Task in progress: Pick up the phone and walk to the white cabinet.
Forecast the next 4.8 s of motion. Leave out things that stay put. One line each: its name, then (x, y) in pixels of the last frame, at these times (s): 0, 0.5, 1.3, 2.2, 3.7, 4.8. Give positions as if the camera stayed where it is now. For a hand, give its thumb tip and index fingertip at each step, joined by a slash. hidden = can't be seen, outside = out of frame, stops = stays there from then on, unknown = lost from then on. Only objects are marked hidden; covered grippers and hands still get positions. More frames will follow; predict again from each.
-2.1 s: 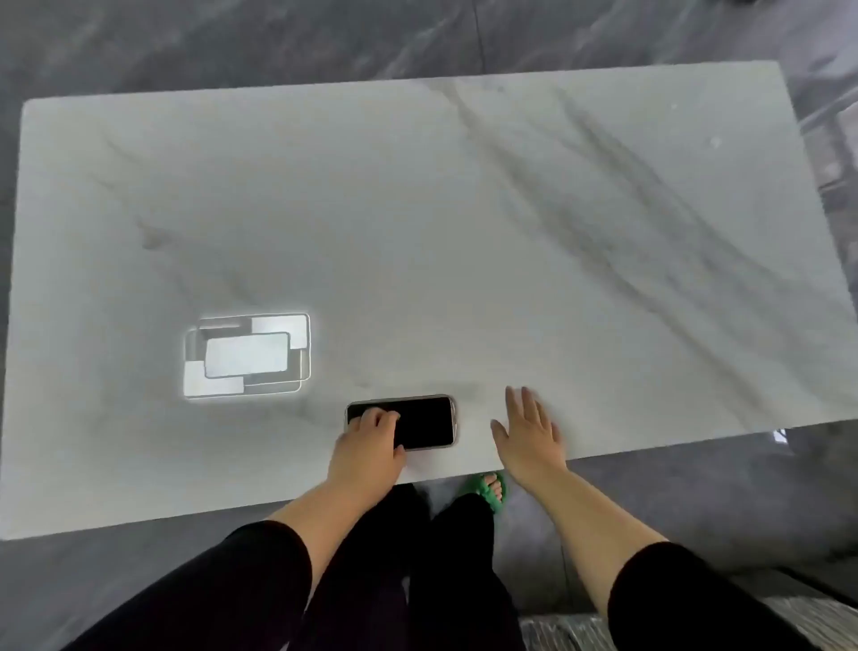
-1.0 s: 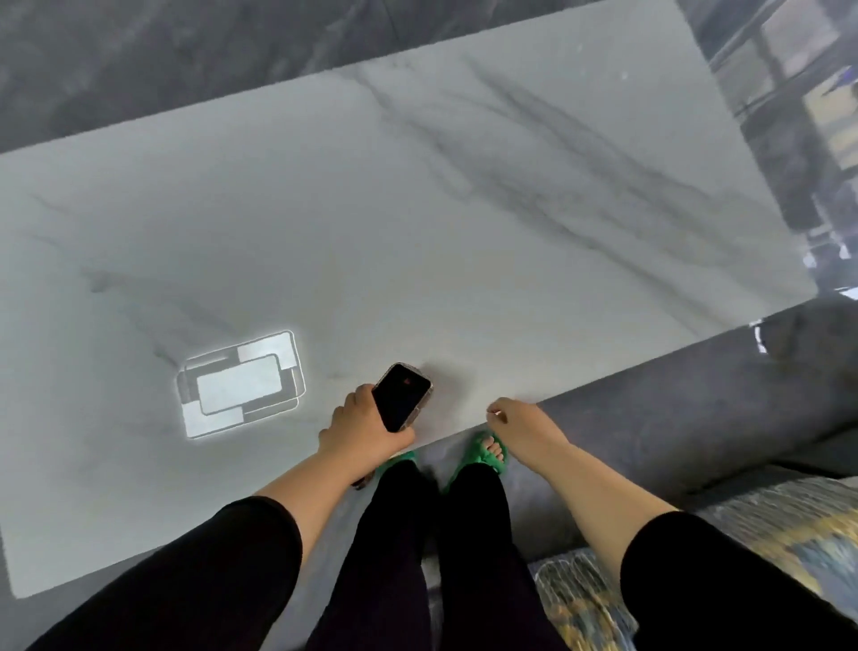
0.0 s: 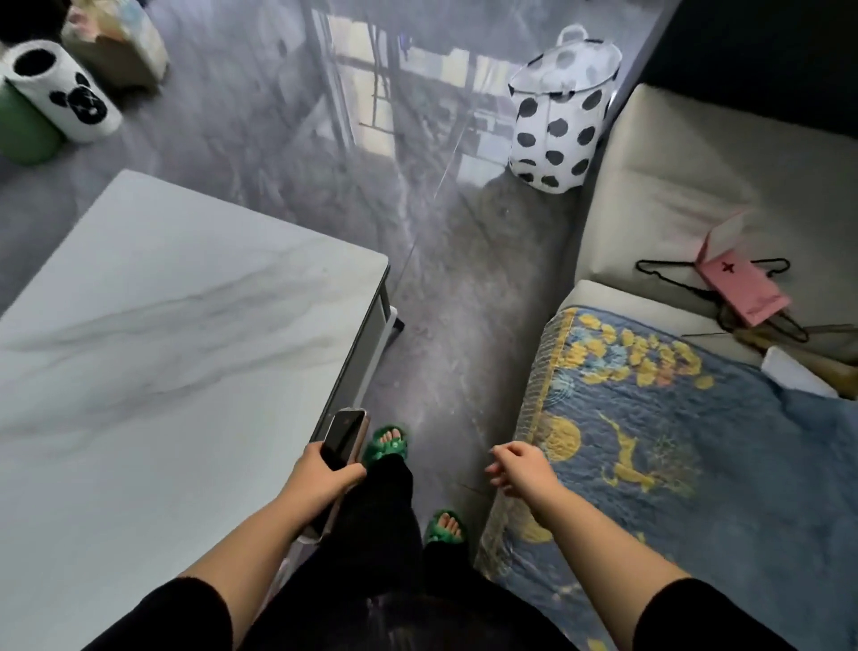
black smartphone in a clear case: (334, 470) (379, 262) (373, 136) (212, 11) outside outside
left hand: (363, 468)/(337, 454) (403, 273)/(384, 279) (390, 136)/(374, 157) (222, 10)/(230, 40) outside outside
right hand: (496, 452)/(492, 462) (531, 302)/(523, 310) (447, 92)/(448, 99) outside/(304, 2) outside outside

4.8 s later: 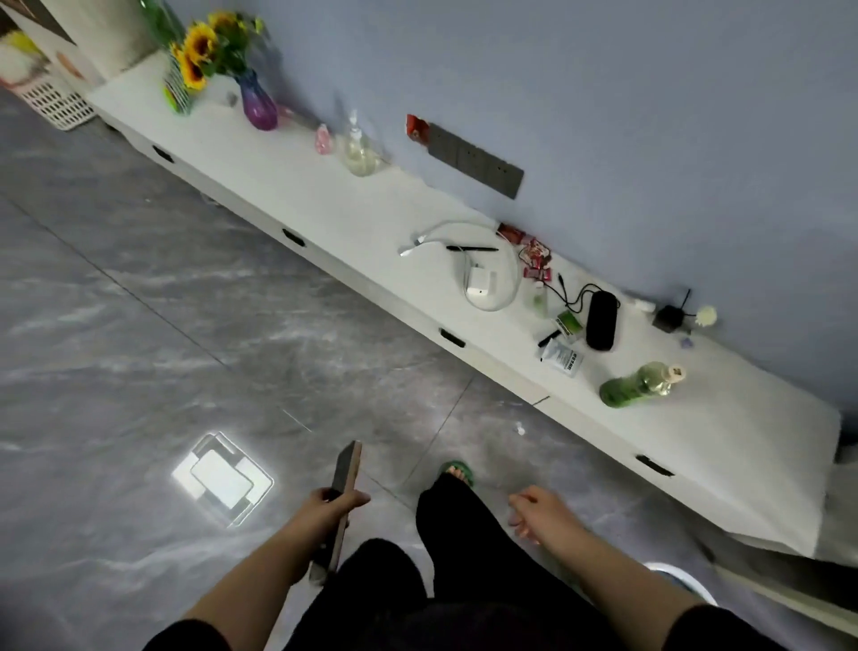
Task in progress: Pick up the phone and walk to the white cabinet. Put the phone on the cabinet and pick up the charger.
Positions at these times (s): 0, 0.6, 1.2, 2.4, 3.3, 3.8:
black smartphone in a clear case: (338, 509) (284, 292) (352, 210) (384, 214) stops
white USB wall charger: (479, 282) (479, 282) (479, 282) (479, 282) (483, 283) (459, 259)
left hand: (370, 496)/(356, 498) (309, 293)/(301, 301) (367, 224)/(359, 224) (398, 231)/(383, 203) (492, 277)/(468, 273) (471, 255)/(465, 258)
right hand: (514, 502)/(509, 510) (429, 308)/(424, 313) (430, 254)/(424, 260) (388, 256)/(445, 255) (449, 311)/(492, 299) (445, 295)/(495, 292)

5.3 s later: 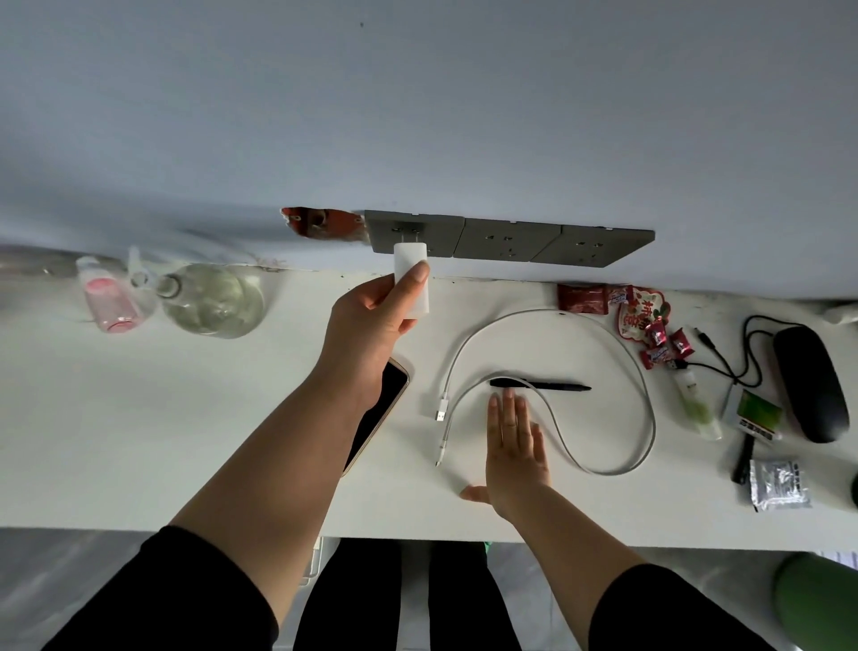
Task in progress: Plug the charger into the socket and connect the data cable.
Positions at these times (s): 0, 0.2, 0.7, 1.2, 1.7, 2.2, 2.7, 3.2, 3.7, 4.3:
white USB wall charger: (412, 278) (405, 278) (406, 271) (405, 260) stops
white data cable: (634, 361) (634, 361) (634, 361) (634, 361) (634, 361) (634, 361) (638, 372) (627, 388) (618, 397) (614, 397)
left hand: (423, 267)/(426, 295) (419, 267)/(418, 295) (417, 259)/(425, 279) (419, 238)/(407, 270) (406, 280)/(413, 293) (425, 399)/(433, 381) (436, 395)/(448, 400) (447, 368)/(454, 367) (410, 332)/(426, 337) (406, 324)/(423, 328)
right hand: (457, 486)/(497, 397) (458, 486)/(497, 398) (457, 485)/(497, 397) (457, 486)/(497, 397) (458, 487)/(497, 396) (459, 488)/(498, 396) (461, 488)/(498, 398) (462, 481)/(495, 405) (462, 481)/(486, 409) (463, 485)/(485, 409)

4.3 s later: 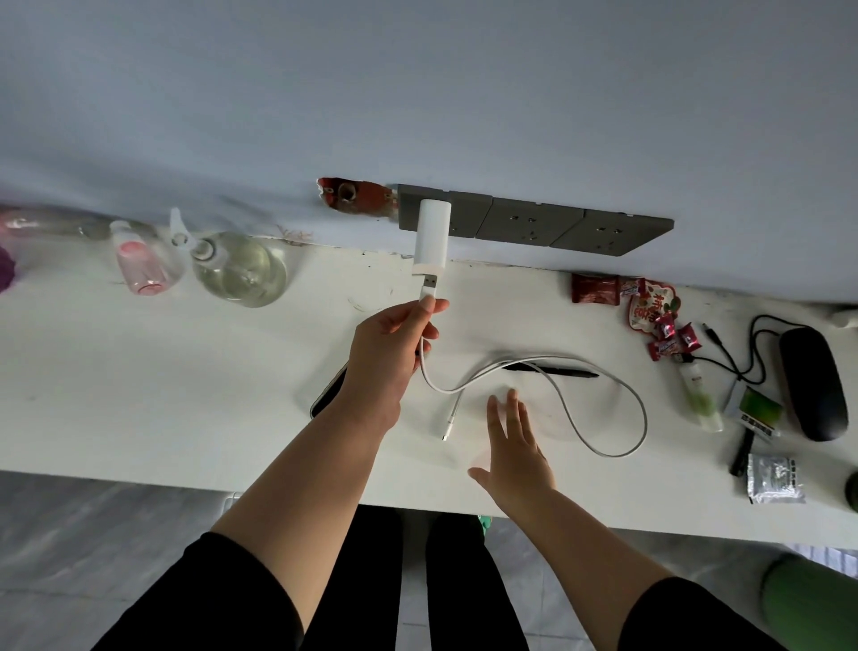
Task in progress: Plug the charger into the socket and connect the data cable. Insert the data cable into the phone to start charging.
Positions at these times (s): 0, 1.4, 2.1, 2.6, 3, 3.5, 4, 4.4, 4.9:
black smartphone in a clear case: (332, 391) (332, 391) (367, 376) (335, 395) (208, 535) (284, 564) (327, 555) (376, 546) (391, 541)
white data cable: (622, 383) (624, 386) (618, 383) (572, 362) (506, 379) (527, 389) (536, 386) (542, 382) (473, 388)
left hand: (430, 296)/(445, 302) (429, 286)/(445, 293) (413, 388)/(349, 335) (375, 422)/(342, 355) (308, 549)/(305, 370) (348, 582)/(345, 394) (375, 574)/(373, 390) (409, 567)/(401, 388) (410, 575)/(414, 409)
right hand: (470, 461)/(495, 390) (476, 457)/(494, 396) (426, 422)/(438, 420) (445, 425)/(450, 431) (493, 500)/(501, 480) (514, 520)/(527, 517) (536, 507)/(542, 504) (556, 483)/(561, 481) (514, 588)/(483, 396)

